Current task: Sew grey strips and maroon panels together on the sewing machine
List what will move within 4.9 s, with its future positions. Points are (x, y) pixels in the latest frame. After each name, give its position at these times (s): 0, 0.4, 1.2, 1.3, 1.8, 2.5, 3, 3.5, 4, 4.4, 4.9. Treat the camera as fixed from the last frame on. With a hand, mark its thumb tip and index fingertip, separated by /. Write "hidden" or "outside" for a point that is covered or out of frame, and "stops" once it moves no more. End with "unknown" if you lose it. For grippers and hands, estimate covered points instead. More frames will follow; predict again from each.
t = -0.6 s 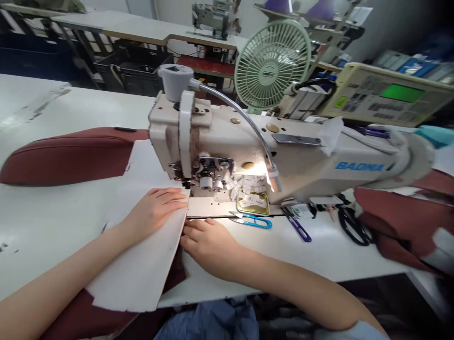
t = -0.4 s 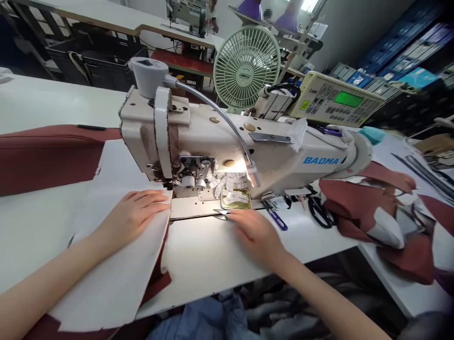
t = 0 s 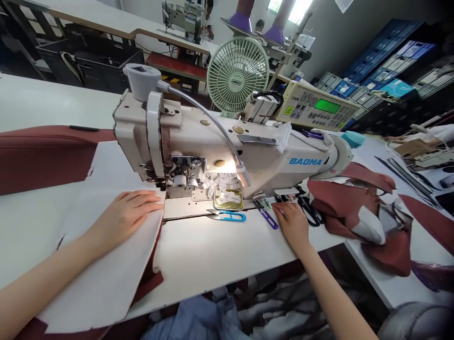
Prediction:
maroon panel assembly with white backing: (113, 231) (111, 229) (112, 228) (113, 227) (113, 222) (118, 206) (114, 205) (114, 200) (116, 181) (116, 171) (119, 152)
small white label: (278, 205) (211, 215) (158, 206) (155, 208) (154, 204) (156, 193) hidden hidden hidden hidden hidden
left hand: (147, 210)/(161, 208) (144, 207)/(160, 207) (146, 205)/(163, 198) (146, 205)/(164, 198) (144, 201)/(162, 195) (146, 189)/(156, 189) (121, 270)/(148, 225) (136, 250)/(153, 237) (141, 222)/(154, 214) (143, 210)/(154, 211) (148, 198)/(155, 198)
right hand: (276, 207)/(272, 205) (218, 219)/(216, 222) (163, 231)/(152, 216) (161, 235)/(150, 218) (160, 228)/(150, 214) (163, 214)/(155, 203) (155, 253)/(155, 254) (154, 255)/(155, 257) (161, 231)/(157, 230) (164, 220)/(160, 221) (165, 209)/(158, 203)

